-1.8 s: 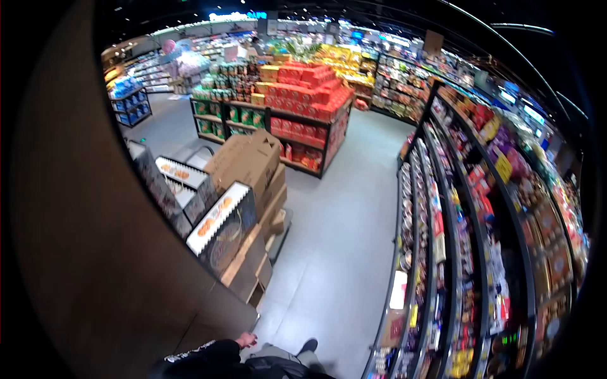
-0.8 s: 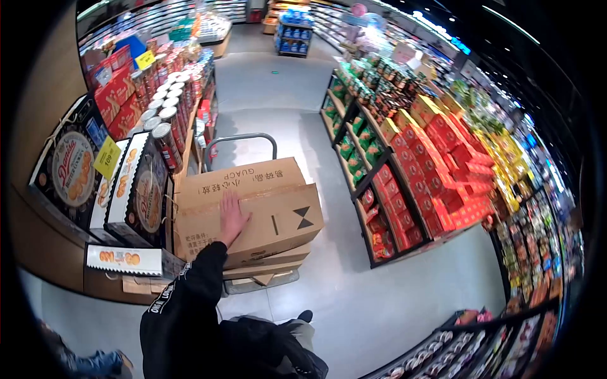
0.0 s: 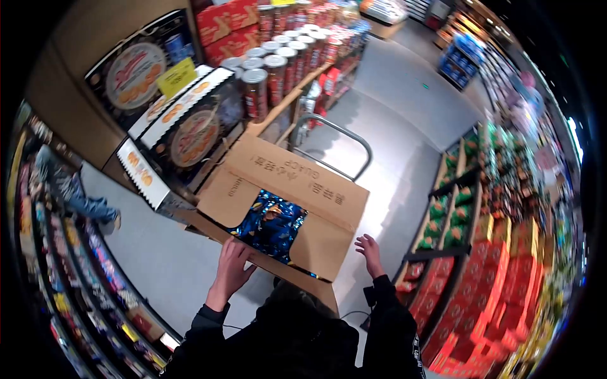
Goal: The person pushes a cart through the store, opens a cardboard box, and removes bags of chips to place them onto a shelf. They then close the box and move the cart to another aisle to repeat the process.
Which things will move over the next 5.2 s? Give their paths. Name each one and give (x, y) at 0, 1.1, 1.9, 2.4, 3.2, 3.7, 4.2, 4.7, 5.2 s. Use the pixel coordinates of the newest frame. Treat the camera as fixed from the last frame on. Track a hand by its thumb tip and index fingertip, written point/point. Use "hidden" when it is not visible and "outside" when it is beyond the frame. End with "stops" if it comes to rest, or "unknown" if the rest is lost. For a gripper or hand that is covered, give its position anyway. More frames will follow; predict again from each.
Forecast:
brown GUACP cardboard box of chips: (280, 218) (281, 219) (287, 216) (309, 263) (315, 268) (279, 206) (281, 208) (280, 217) (281, 217)
left hand: (253, 263)/(252, 252) (254, 270)/(254, 275) (275, 269)/(279, 282) (348, 333)/(359, 344) (340, 334)/(343, 341) (304, 251)/(302, 257) (307, 252)/(305, 255) (296, 274)/(294, 274) (294, 267)/(294, 270)
right hand: (362, 237)/(363, 233) (301, 209)/(294, 184) (308, 185)/(314, 181) (322, 225)/(298, 214) (329, 227)/(324, 222) (305, 207)/(300, 200) (295, 213)/(294, 208) (298, 202)/(299, 198) (305, 206)/(296, 187)

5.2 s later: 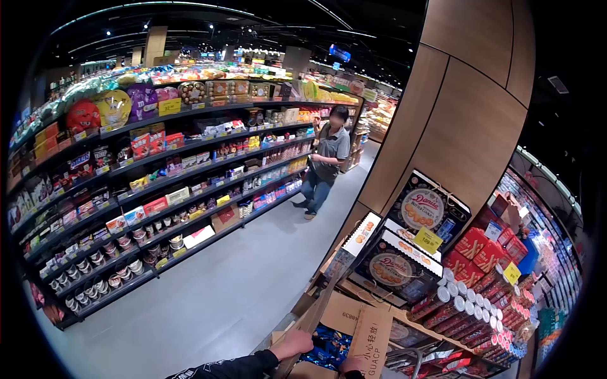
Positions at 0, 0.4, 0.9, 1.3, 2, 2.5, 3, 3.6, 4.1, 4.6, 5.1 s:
brown GUACP cardboard box of chips: (337, 341) (332, 347) (328, 359) (277, 366) (116, 357) (89, 306) (114, 314) outside (295, 371) (327, 343) (328, 347)
flatbed cart with grey handle: (403, 363) (403, 363) (403, 363) (403, 363) (403, 363) (403, 363) (403, 363) (403, 363) (403, 363) (403, 363) outside
left hand: (309, 340)/(304, 342) (306, 336)/(297, 339) (292, 355)/(278, 356) (230, 369)/(219, 375) (94, 376)/outside (64, 322)/(65, 329) (80, 306)/(77, 308) (163, 374)/(153, 371) (262, 348)/(249, 347) (306, 338)/(300, 333) (311, 374)/(302, 358)
right hand: (343, 362)/(359, 353) (346, 359)/(356, 350) (356, 365)/(360, 353) (323, 368)/(323, 354) (155, 350)/(141, 330) (115, 305)/(108, 287) (145, 343)/(146, 322) outside outside/(328, 373) (333, 359)/(339, 347) outside

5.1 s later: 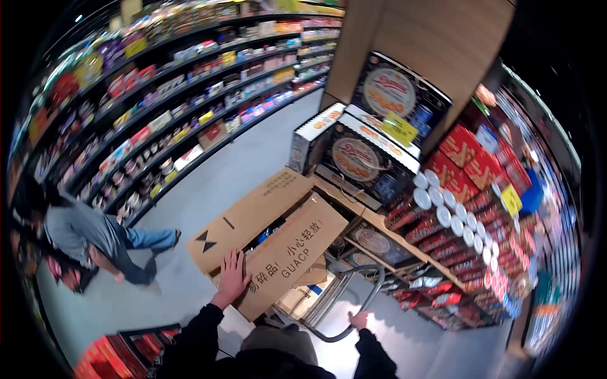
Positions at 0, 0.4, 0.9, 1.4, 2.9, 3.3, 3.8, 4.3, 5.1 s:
brown GUACP cardboard box of chips: (268, 239) (267, 237) (244, 230) (218, 213) (180, 160) (171, 163) (162, 178) (135, 188) (84, 232)
flatbed cart with grey handle: (324, 298) (318, 296) (305, 294) (286, 295) (191, 264) (168, 252) (152, 249) (136, 253) (108, 285)
left hand: (251, 272)/(238, 249) (251, 272)/(232, 252) (237, 259)/(213, 242) (213, 242)/(193, 221) (169, 171)/(172, 151) (156, 170)/(161, 158) (107, 235)/(113, 228) (97, 236)/(101, 230) (70, 274)/(71, 268)
right hand: (348, 310)/(368, 308) (334, 315)/(352, 307) (312, 311)/(327, 306) (286, 313)/(298, 312) (157, 270)/(161, 270) (127, 245)/(130, 247) (115, 237)/(116, 238) (100, 256)/(105, 256) (79, 295)/(82, 294)

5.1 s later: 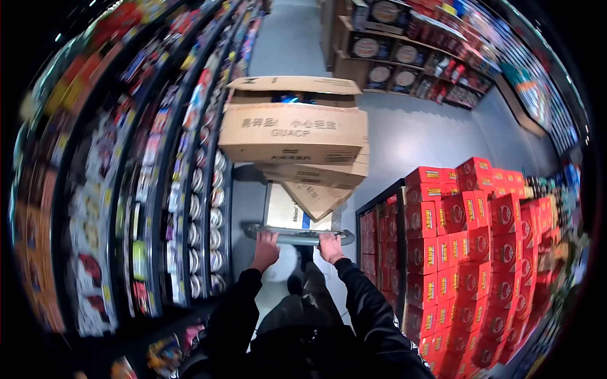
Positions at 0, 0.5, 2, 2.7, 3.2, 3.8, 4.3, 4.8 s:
brown GUACP cardboard box of chips: (292, 118) (284, 191) outside outside outside outside outside outside
flatbed cart with grey handle: (299, 227) (286, 299) outside outside outside outside outside outside
left hand: (278, 246)/(275, 230) (283, 319)/(278, 302) outside outside outside outside outside outside
right hand: (317, 245)/(321, 236) (325, 305)/(325, 296) outside outside outside outside outside outside

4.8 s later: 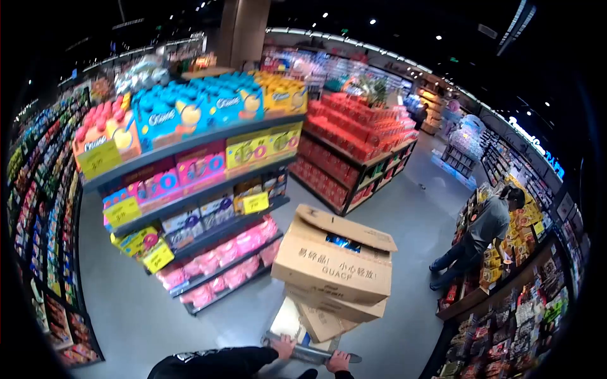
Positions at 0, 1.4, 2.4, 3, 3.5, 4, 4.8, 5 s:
brown GUACP cardboard box of chips: (335, 254) (254, 325) (188, 354) (176, 350) (155, 340) (130, 322) (105, 274) (100, 261)
flatbed cart with grey handle: (303, 341) (172, 366) (116, 367) (109, 332) (96, 306) (89, 273) (94, 228) (94, 218)
left hand: (291, 347)/(294, 340) (155, 378)/(162, 371) (106, 369)/(112, 362) (86, 334)/(95, 337) (80, 296)/(87, 302) (81, 261)/(86, 265) (89, 218)/(92, 222) (90, 207)/(93, 211)
right hand: (325, 356)/(337, 349) outside outside (96, 363)/(100, 369) (80, 322)/(82, 330) (74, 277)/(77, 290) (79, 230)/(79, 239) (82, 221)/(81, 230)

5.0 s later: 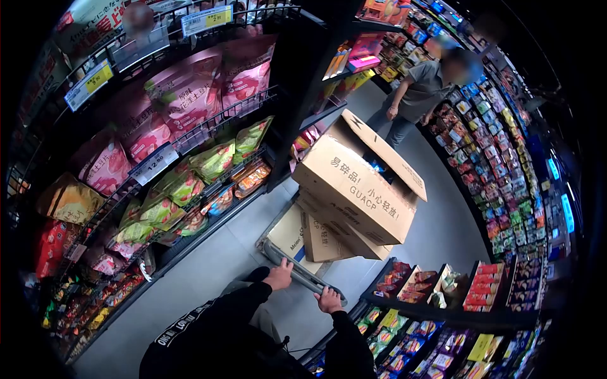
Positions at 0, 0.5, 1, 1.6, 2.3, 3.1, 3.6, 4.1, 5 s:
brown GUACP cardboard box of chips: (361, 177) (338, 212) (297, 243) (235, 285) (169, 321) (184, 319) stops
flatbed cart with grey handle: (299, 256) (261, 270) (236, 277) (199, 293) (178, 322) (167, 325) (168, 320) (176, 314) (176, 314)
blue bag of chips: hidden hidden hidden hidden hidden (180, 312) (148, 369) outside outside
left hand: (288, 276)/(290, 264) (234, 295)/(238, 279) (189, 303)/(195, 287) (146, 324)/(150, 311) (154, 329)/(153, 316) (178, 310)/(184, 295) (132, 358)/(130, 354) outside outside
right hand: (314, 292)/(326, 286) (259, 318)/(273, 318) (208, 329)/(221, 331) (159, 347)/(170, 349) (137, 359)/(147, 361) (133, 365)/(141, 365) (140, 378)/(147, 377) outside outside

